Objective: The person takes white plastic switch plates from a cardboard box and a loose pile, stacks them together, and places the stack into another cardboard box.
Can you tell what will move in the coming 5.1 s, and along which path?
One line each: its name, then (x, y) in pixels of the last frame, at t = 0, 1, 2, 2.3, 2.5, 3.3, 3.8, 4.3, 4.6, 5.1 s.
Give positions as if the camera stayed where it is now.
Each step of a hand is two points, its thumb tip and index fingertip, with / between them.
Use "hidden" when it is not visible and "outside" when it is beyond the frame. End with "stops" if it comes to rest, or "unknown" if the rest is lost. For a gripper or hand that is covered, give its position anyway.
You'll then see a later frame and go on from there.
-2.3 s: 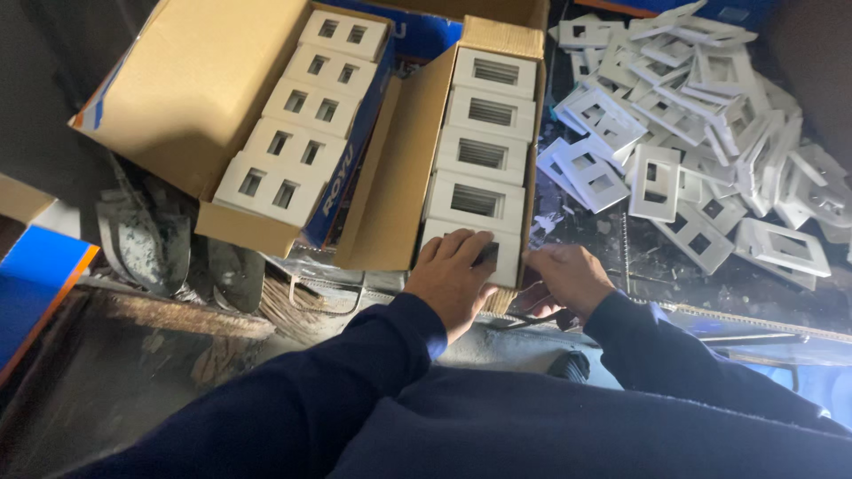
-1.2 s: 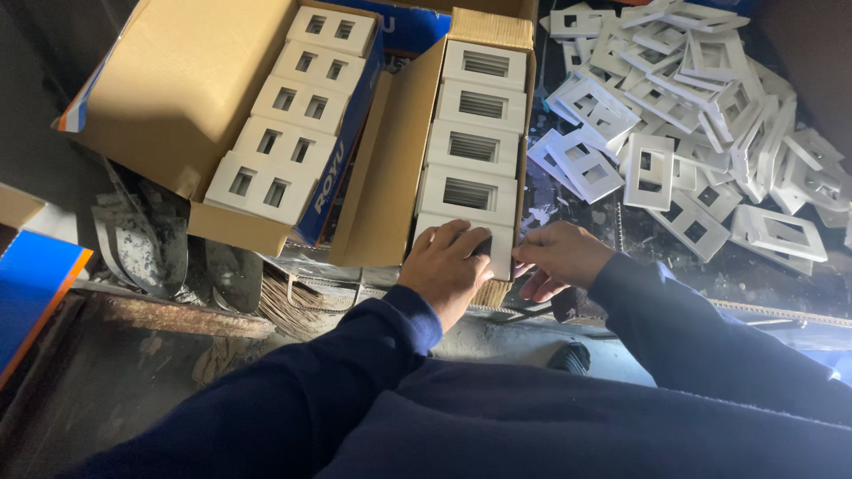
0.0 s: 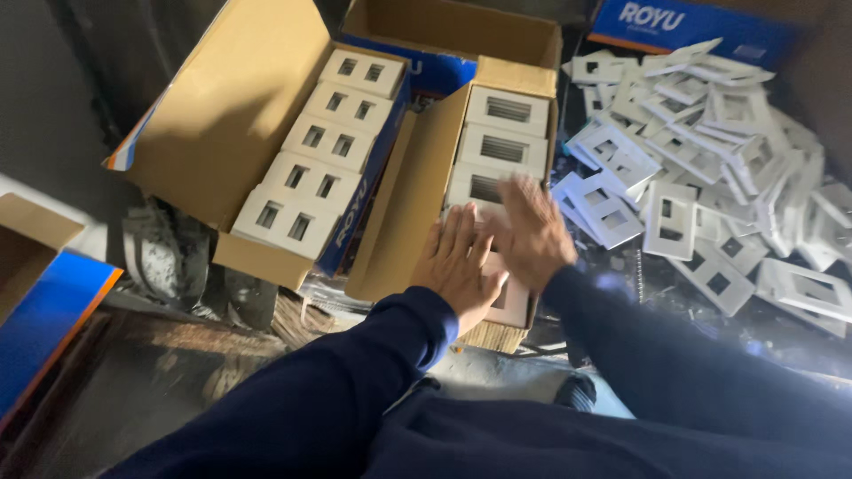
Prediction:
ROYU box of single-opening switch plates: (486, 200) (497, 202) (499, 210) (470, 188) (437, 168) (420, 182) (443, 192) stops
left hand: (499, 273)/(485, 222) (361, 260)/(342, 230) (362, 233)/(371, 223) (353, 200)/(350, 175) (334, 171)/(331, 139) (375, 243)/(354, 157) (436, 314)/(413, 232) (560, 300)/(555, 274) (517, 248)/(501, 252) (585, 230)/(556, 224)
right hand: (488, 216)/(503, 177) (542, 221)/(561, 230) (554, 233)/(556, 247) (525, 218)/(527, 229) (489, 195)/(496, 203) (489, 206)/(496, 204) (515, 233)/(526, 218) (590, 283)/(575, 237) (652, 228)/(652, 193) (805, 217)/(802, 190)

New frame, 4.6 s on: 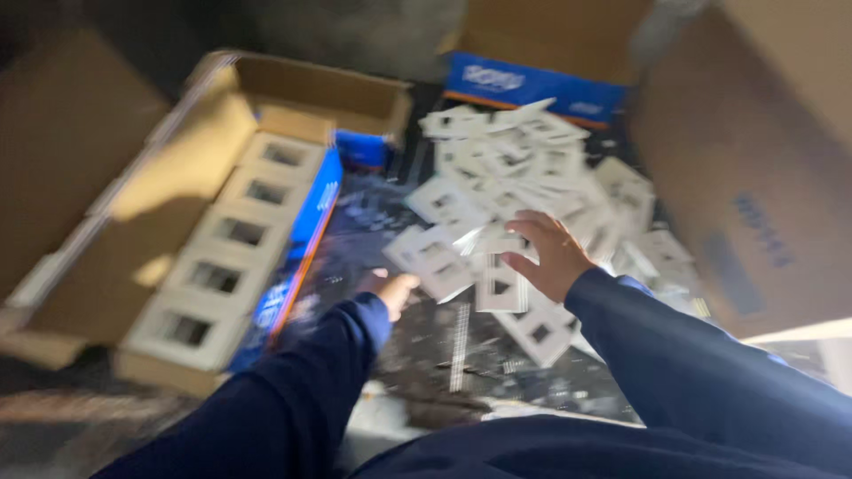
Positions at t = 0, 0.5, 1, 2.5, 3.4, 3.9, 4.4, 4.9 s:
empty ROYU cardboard box: (317, 106) (317, 106) (317, 106) (534, 83) (457, 291) (395, 263) stops
left hand: (413, 279)/(403, 283) (482, 266)/(461, 260) (450, 220)/(428, 213) (525, 188)/(509, 176) (280, 306)/(274, 292) (288, 307)/(290, 274) (252, 276)/(246, 264) (218, 249)/(163, 254)
right hand: (507, 259)/(509, 228) (636, 255)/(637, 232) (601, 274)/(606, 231) (666, 138)/(652, 135) (510, 164)/(503, 152) (465, 145)/(452, 133) (452, 224)/(460, 233) (456, 231)/(459, 250)

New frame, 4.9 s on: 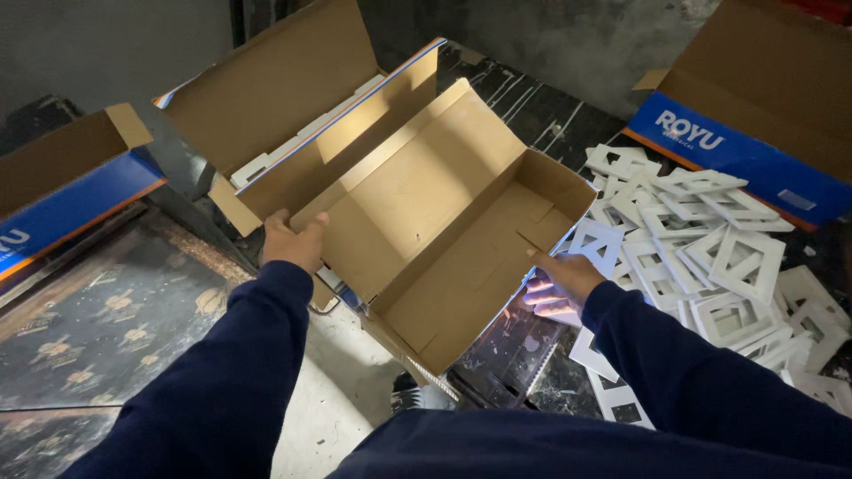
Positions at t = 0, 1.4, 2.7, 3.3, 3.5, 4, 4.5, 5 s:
ROYU box of two-hole switch plates: (304, 130) (302, 133) (292, 130) (247, 74) (260, 66) (409, 28) (531, 9) (505, 73)
empty ROYU cardboard box: (473, 266) (475, 285) stops
left hand: (323, 215)/(284, 209) (225, 206)/(219, 224) (217, 207)/(218, 210) (145, 142)/(147, 156) (149, 148)/(154, 172) (263, 68)/(275, 89) outside (423, 58)/(421, 59)
right hand: (532, 252)/(532, 273) (484, 70)/(487, 79) (378, 84)/(388, 89) (364, 12)/(369, 25) (386, 3)/(389, 13) outside/(578, 3) (683, 8)/(685, 14) (589, 100)/(587, 110)

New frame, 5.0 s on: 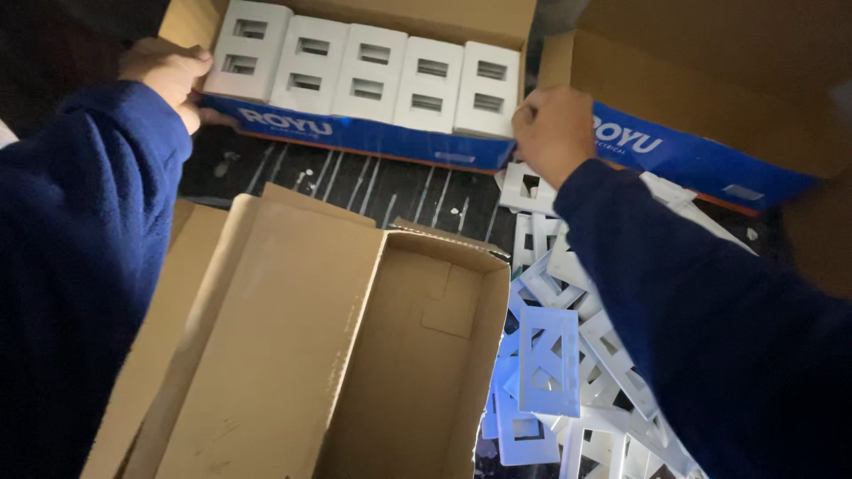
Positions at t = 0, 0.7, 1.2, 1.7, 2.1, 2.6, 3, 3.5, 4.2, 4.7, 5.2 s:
ROYU box of single-opening switch plates: (166, 333) (166, 333) (166, 333) (166, 333) (300, 256) (296, 255) (321, 278) (317, 283) (311, 295) (301, 294) (322, 155)
ROYU box of two-hole switch plates: (366, 82) (367, 77) (375, 130) stops
empty ROYU cardboard box: (413, 359) (413, 359) (421, 360) (550, 330) (766, 364) outside stops
left hand: (205, 52)/(204, 48) (224, 67)/(198, 49) (258, 264)/(248, 275) (186, 443)/(198, 446) outside outside outside/(131, 467) outside (76, 225)/(90, 220) outside outside
right hand: (521, 108)/(520, 122) (506, 124)/(521, 130) (495, 378)/(517, 385) (637, 350)/(622, 335) (840, 358)/outside (636, 246)/(702, 188) (345, 218)/(366, 190) (484, 284)/(485, 272) (484, 372)/(481, 355) (477, 345)/(474, 327) (473, 226)/(470, 209)

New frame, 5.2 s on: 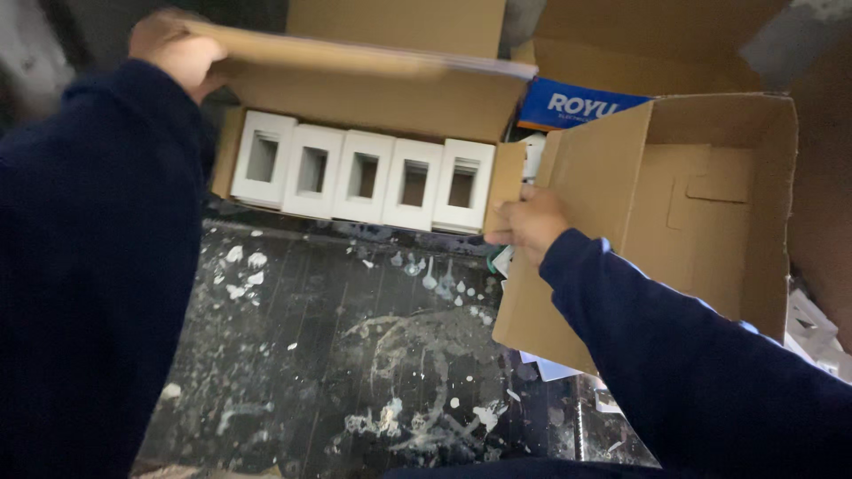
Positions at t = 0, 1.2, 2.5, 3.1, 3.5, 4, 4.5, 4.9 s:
ROYU box of single-opening switch plates: (362, 176) (333, 190) (345, 189) (336, 181) stops
empty ROYU cardboard box: (699, 213) (720, 257) (695, 264) (432, 384) (400, 404) (367, 442) (391, 413) (389, 439)
left hand: (217, 42)/(216, 30) (392, 229)/(360, 187) (326, 45)/(337, 52) (161, 334)/(127, 324) (372, 444)/(297, 414) (319, 424)/(310, 363) (347, 399)/(332, 347) (455, 423)/(425, 372)
right hand: (498, 205)/(492, 195) (699, 262)/(769, 212) (775, 356)/(782, 330) (452, 340)/(462, 315) (474, 381)/(476, 367) (456, 441)/(467, 433) (472, 419)/(479, 410) (588, 437)/(585, 429)

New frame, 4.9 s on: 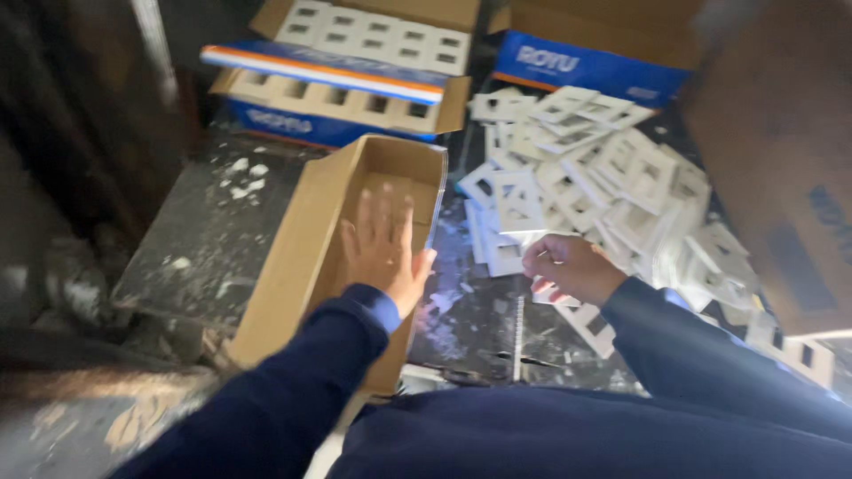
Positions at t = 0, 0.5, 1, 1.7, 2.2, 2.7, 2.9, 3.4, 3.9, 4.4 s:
empty ROYU cardboard box: (373, 259) (384, 250) (415, 246) (475, 190) stops
white single-opening switch plate: (647, 180) (647, 180) (673, 181) (700, 152) (626, 188) (584, 150) (598, 137) (593, 131) (606, 134) (676, 40)
white single-opening switch plate: hidden hidden hidden hidden hidden (632, 195) (637, 191) (685, 130) (648, 117) (696, 72)
left hand: (425, 257)/(402, 202) (435, 269)/(439, 227) (465, 262)/(455, 213) (636, 174)/(613, 130) (619, 141)/(643, 175) (542, 97)/(586, 135) (553, 85)/(600, 121) (546, 81)/(593, 106) (566, 65)/(621, 98) outside
right hand: (529, 267)/(529, 271) (698, 223)/(696, 209) (633, 213)/(677, 174) (726, 135)/(708, 148) (639, 143)/(635, 142) (641, 192)/(640, 173) (659, 185)/(662, 165) (746, 109)/(719, 119) (718, 90)/(686, 86) (755, 65)/(731, 62)

